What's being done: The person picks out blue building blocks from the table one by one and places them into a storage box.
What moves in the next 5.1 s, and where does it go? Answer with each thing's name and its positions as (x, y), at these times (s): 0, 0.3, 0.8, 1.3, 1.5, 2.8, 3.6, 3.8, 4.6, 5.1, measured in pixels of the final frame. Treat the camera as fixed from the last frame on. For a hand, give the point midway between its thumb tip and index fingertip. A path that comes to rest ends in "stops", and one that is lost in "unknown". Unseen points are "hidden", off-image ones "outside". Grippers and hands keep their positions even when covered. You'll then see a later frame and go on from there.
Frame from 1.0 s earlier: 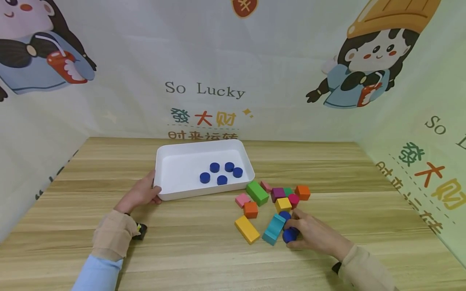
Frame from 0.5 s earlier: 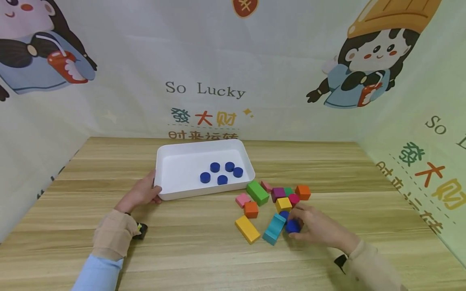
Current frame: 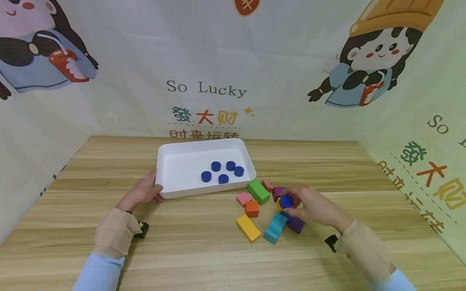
blue cylinder block: (287, 202) (277, 187) (255, 170) (237, 158) (231, 157) (193, 177) (192, 183) stops
right hand: (275, 200) (265, 186) (246, 169) (229, 159) (222, 157) (187, 176) (187, 180) (188, 180) (192, 176) (198, 173)

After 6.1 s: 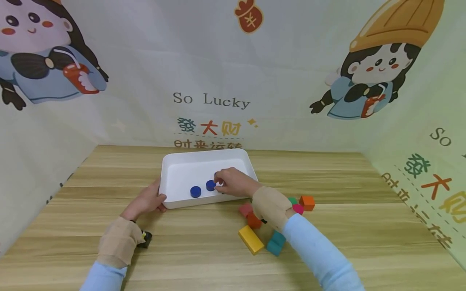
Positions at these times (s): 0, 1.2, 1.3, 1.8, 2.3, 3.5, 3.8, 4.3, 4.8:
right hand: (211, 183) (227, 193) (229, 194) (236, 196) (244, 198) (273, 201) (278, 207) (283, 215) (281, 222)

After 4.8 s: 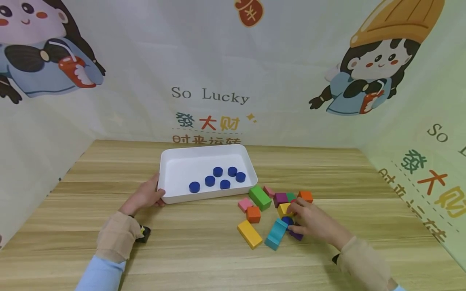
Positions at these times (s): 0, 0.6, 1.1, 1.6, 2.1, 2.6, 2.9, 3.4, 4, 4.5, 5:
blue cylinder block: (287, 221) (288, 223) (288, 222) (288, 223) (290, 221) (292, 213) (286, 206) (275, 195) (265, 186) (258, 181) (251, 174)
right hand: (280, 217) (279, 219) (275, 219) (274, 221) (275, 219) (276, 210) (272, 203) (262, 193) (253, 185) (247, 179) (241, 173)

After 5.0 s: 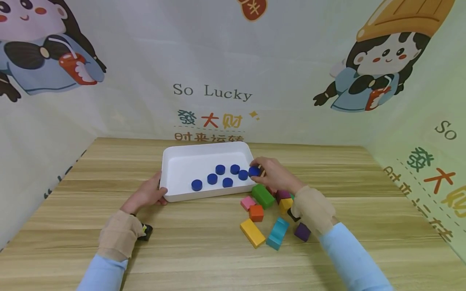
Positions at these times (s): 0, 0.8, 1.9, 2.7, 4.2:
blue cylinder block: (254, 172) (243, 170) (235, 174) (238, 178) (239, 181)
right hand: (244, 171) (234, 169) (226, 173) (229, 176) (231, 179)

